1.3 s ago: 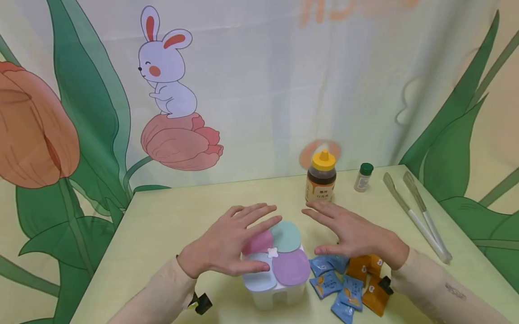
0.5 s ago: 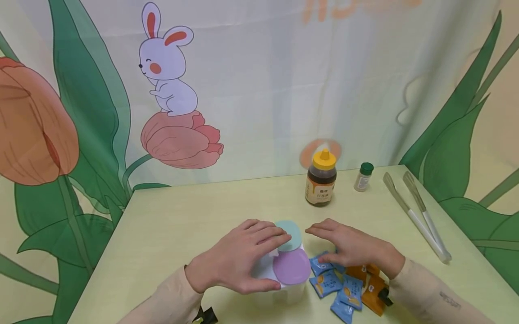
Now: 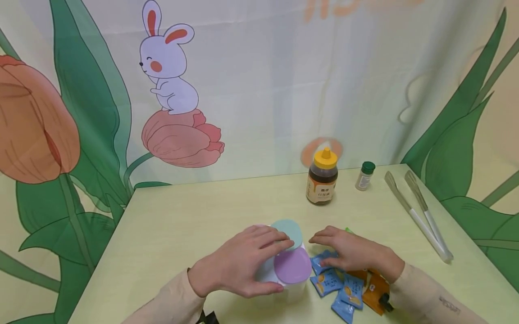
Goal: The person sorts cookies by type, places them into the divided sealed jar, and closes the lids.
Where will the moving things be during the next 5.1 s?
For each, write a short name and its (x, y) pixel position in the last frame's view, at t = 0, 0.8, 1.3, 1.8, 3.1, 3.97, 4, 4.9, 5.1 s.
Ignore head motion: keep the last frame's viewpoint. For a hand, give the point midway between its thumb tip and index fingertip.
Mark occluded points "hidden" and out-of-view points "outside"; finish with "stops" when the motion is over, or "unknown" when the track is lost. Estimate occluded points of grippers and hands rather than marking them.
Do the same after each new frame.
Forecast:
purple jar lid: (293, 265) (295, 266) (294, 266) (295, 265) (289, 257) (287, 251) (286, 250) (283, 247) (283, 245)
blue cookie packet: (322, 263) (321, 263) (321, 263) (322, 259) (323, 255) (323, 250) (323, 250) stops
left hand: (287, 259) (291, 265) (289, 265) (288, 261) (283, 255) (282, 249) (282, 249) stops
right hand: (310, 246) (312, 254) (310, 255) (312, 252) (319, 248) (320, 242) stops

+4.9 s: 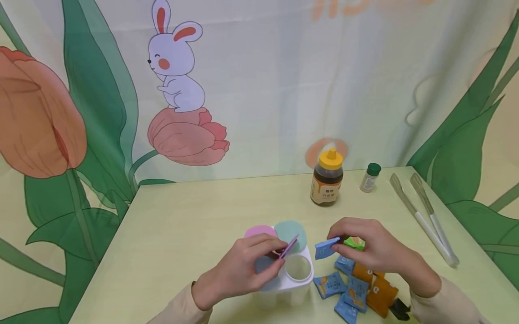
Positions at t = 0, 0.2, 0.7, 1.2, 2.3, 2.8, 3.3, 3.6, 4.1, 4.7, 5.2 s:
blue cookie packet: (327, 248) (325, 248) (318, 248) (309, 251) (298, 258) (296, 273) hidden hidden hidden hidden hidden
right hand: (326, 240) (324, 239) (320, 237) (311, 238) (301, 246) (302, 247) (304, 246) (310, 240) (314, 242) (313, 249) (313, 262)

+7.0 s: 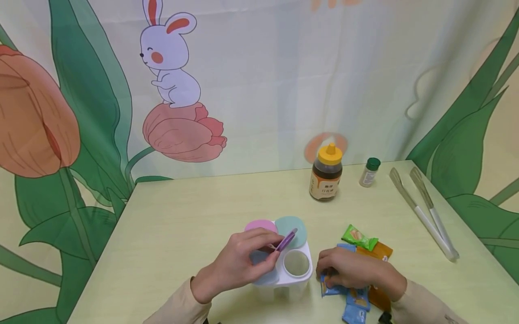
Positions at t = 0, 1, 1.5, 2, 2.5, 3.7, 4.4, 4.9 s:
blue cookie packet: (332, 285) (330, 279) (327, 268) (326, 260) (327, 253) (326, 246) (319, 247) (312, 248)
right hand: (316, 273) (319, 265) (321, 257) (324, 249) (326, 243) (328, 235) (321, 235) (314, 237)

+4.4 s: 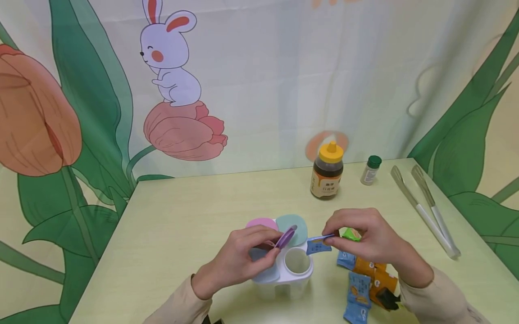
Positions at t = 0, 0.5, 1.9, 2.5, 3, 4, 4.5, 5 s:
blue cookie packet: (319, 245) (312, 246) (297, 254) (297, 258) (297, 264) stops
right hand: (322, 234) (314, 235) (300, 241) (300, 245) (301, 244) (313, 229) (318, 229) (324, 231)

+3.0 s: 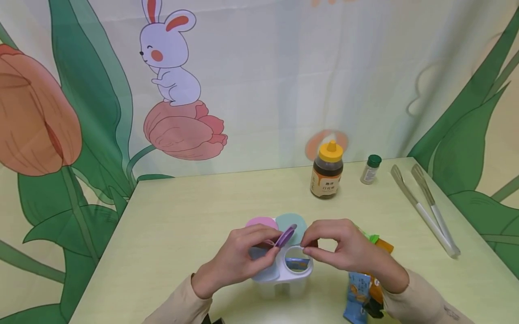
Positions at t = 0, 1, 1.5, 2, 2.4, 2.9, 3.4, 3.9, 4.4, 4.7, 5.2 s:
right hand: (301, 243) (313, 228) (318, 228) (324, 230) (329, 231) (333, 233) (333, 237) (332, 243) (333, 244) (332, 241) (330, 238)

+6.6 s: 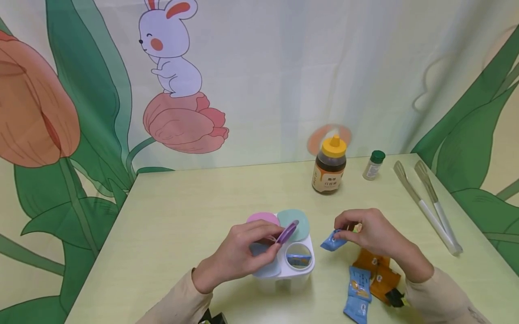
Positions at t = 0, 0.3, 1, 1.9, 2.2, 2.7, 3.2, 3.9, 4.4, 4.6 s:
blue cookie packet: (334, 240) (334, 239) (330, 237) (325, 235) (323, 235) (316, 239) (309, 241) (304, 248) (299, 252) (300, 255)
right hand: (329, 229) (330, 227) (329, 225) (326, 224) (323, 224) (315, 226) (310, 229) (303, 235) (299, 241) (299, 242)

